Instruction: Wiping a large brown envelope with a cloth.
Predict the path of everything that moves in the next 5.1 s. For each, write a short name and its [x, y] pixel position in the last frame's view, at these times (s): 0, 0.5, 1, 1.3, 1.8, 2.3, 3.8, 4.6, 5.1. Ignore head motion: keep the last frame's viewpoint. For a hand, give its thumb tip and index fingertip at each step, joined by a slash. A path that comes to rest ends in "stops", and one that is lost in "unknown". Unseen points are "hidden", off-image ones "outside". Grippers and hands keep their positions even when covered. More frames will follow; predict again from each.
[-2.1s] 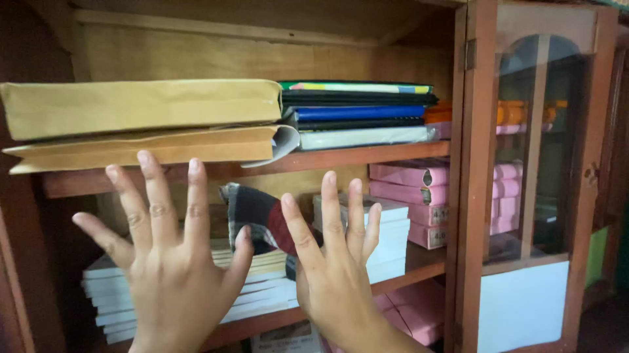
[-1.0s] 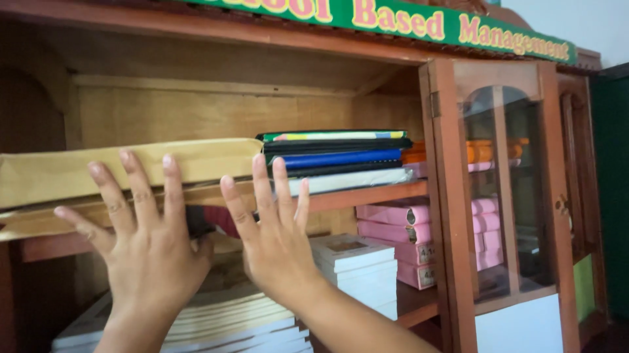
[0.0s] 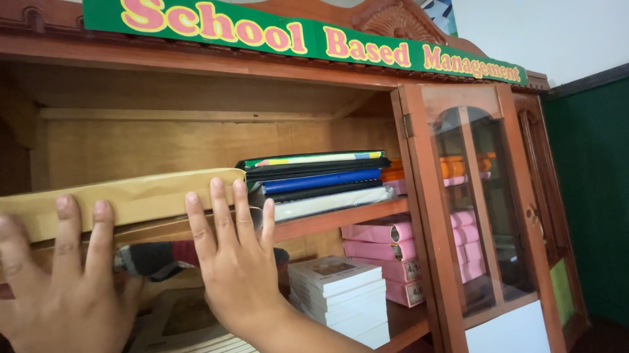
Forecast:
thick large brown envelope with string: [118, 204] [100, 206] [151, 199] [149, 198] [153, 202] [148, 212] [144, 217] [122, 213] [116, 219]
thin large brown envelope: [143, 233] [132, 236] [168, 239] [140, 252] [138, 254] [130, 261] [161, 263] [122, 250] [86, 274]
red and black plaid cloth: [172, 257] [173, 254] [231, 263] [209, 226] [198, 237] [198, 242] [216, 212] [200, 213] [170, 206]
left hand: [129, 275]/[102, 206] [137, 265]/[111, 200] [190, 246]/[157, 191] [161, 226]/[139, 196] [173, 255]/[131, 177] [169, 243]/[127, 196] [190, 228]/[155, 185] [133, 243]/[127, 253] [127, 247]/[121, 253]
right hand: [208, 247]/[193, 195] [222, 232]/[194, 189] [266, 246]/[243, 196] [243, 221]/[237, 182] [205, 251]/[215, 174] [190, 251]/[207, 177] [217, 238]/[229, 178] [204, 241]/[225, 173] [201, 232]/[179, 154]

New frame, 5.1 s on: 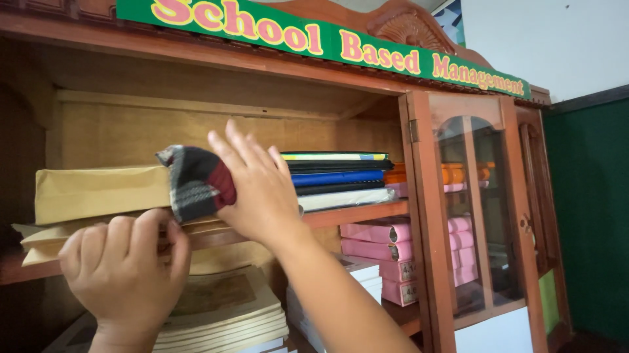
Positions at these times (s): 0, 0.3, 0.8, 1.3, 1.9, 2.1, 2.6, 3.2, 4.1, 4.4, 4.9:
thick large brown envelope with string: [152, 191] [152, 196] [158, 215] [172, 215] [180, 214] [186, 216] [204, 218] [206, 219] [194, 229] [199, 231] [228, 220]
thin large brown envelope: [147, 233] [38, 271] [38, 271] [38, 271] hidden hidden hidden hidden hidden hidden [83, 237]
red and black plaid cloth: [201, 183] [204, 195] [231, 247] [240, 248] [239, 250] [237, 257] [280, 170] [291, 178] [299, 180] [305, 186] [315, 184]
left hand: [163, 217]/[159, 222] [170, 228]/[157, 229] [122, 304]/[110, 269] [65, 209]/[99, 186] [149, 214]/[169, 202] [171, 208]/[164, 192] [186, 222]/[173, 218] [160, 224]/[89, 180] [115, 240]/[91, 207] [122, 256]/[96, 215] [167, 252]/[138, 212]
right hand: [227, 210]/[214, 135] [233, 213]/[218, 171] [261, 254]/[235, 202] [264, 252]/[243, 201] [266, 253]/[246, 201] [260, 266]/[249, 204] [287, 194]/[281, 187] [284, 199]/[275, 192] [289, 209]/[282, 202] [294, 209]/[286, 207] [306, 208]/[298, 202]

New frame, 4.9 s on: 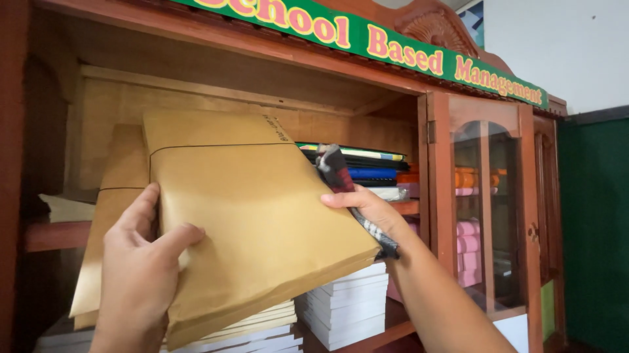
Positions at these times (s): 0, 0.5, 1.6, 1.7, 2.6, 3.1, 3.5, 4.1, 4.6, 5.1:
thick large brown envelope with string: [251, 206] [249, 198] [265, 200] [260, 204] [197, 204] [219, 211] [216, 213] [219, 209] [238, 231] [305, 280]
thin large brown envelope: [118, 211] [115, 188] [136, 190] [137, 181] hidden hidden hidden hidden hidden hidden
red and black plaid cloth: [339, 176] [343, 173] [365, 192] [363, 192] [308, 196] [317, 192] [290, 209] [293, 205] [320, 236] [422, 316]
left hand: [192, 234]/[161, 190] [179, 211]/[162, 171] [197, 218]/[184, 174] [188, 218]/[175, 178] [143, 223]/[106, 209] [177, 241]/[138, 180] [185, 245]/[170, 189] [187, 240]/[176, 189] [215, 290]/[190, 238] outside/[258, 301]
right hand: [329, 200]/[319, 194] [332, 200]/[318, 191] [346, 220]/[341, 213] [343, 220]/[339, 216] [286, 215]/[283, 210] [299, 200]/[295, 220] [262, 239]/[283, 179] [270, 242]/[277, 201] [297, 280]/[303, 223] outside/[398, 277]

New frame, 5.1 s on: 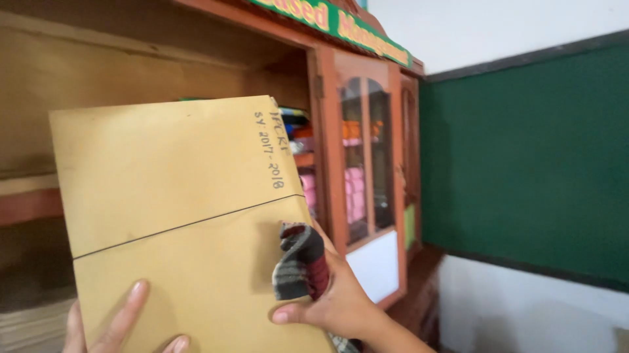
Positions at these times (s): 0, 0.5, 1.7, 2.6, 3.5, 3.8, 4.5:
thick large brown envelope with string: [192, 255] [352, 300] outside outside outside outside outside
red and black plaid cloth: [303, 267] [441, 319] outside outside outside outside outside
left hand: [187, 342]/[140, 287] outside/[307, 333] outside outside outside outside outside
right hand: [278, 319]/[282, 237] outside/[418, 286] outside outside outside outside outside

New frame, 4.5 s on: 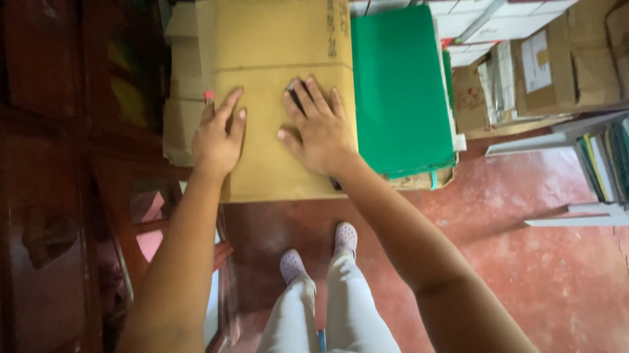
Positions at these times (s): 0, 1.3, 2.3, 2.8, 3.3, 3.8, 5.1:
thick large brown envelope with string: [285, 98] [294, 119] [291, 116] [291, 113] stops
red and black plaid cloth: [300, 98] [309, 76] [360, 99] [299, 130] [251, 73] [249, 60] [311, 82]
left hand: [241, 111]/[238, 87] [269, 102]/[252, 82] [264, 92]/[249, 82] [263, 91]/[248, 81] [271, 92]/[241, 72] [267, 91]/[238, 68] [250, 79]/[255, 70]
right hand: [282, 134]/[287, 96] [300, 114]/[302, 85] [334, 96]/[358, 66] [303, 179]/[294, 154] [247, 111]/[241, 85] [250, 92]/[237, 70] [295, 126]/[300, 87]

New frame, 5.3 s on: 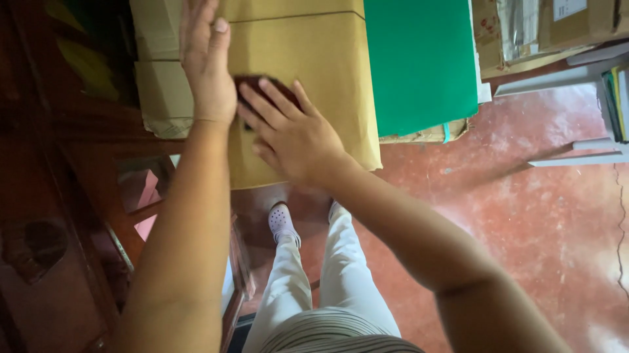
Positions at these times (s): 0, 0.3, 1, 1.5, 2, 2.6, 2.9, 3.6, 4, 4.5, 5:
thick large brown envelope with string: [295, 64] [293, 69] [294, 88] [290, 88] [279, 86] [287, 73] [280, 79] [271, 83] [283, 83] [277, 82] [285, 78]
red and black plaid cloth: [260, 96] [330, 27] [247, 3] [258, 44] [293, 103] [286, 49] [285, 104] [318, 85] [297, 101] [284, 105] [303, 86]
left hand: [224, 25]/outside [249, 38]/[231, 6] [264, 92]/[222, 46] [255, 97]/[228, 46] [239, 83]/[231, 53] [205, 86]/[200, 58] [246, 126]/[237, 96] [263, 194]/[266, 175] [278, 196]/[279, 173] [275, 194]/[274, 167] [276, 152]/[259, 113]
right hand: [255, 146]/[240, 101] [305, 68]/[323, 15] [237, 56]/[228, 9] [267, 90]/[243, 51] [300, 144]/[287, 118] [269, 93]/[266, 48] [284, 150]/[275, 116] [304, 132]/[301, 90] [289, 144]/[286, 117] [288, 145]/[278, 129] [293, 131]/[292, 95]

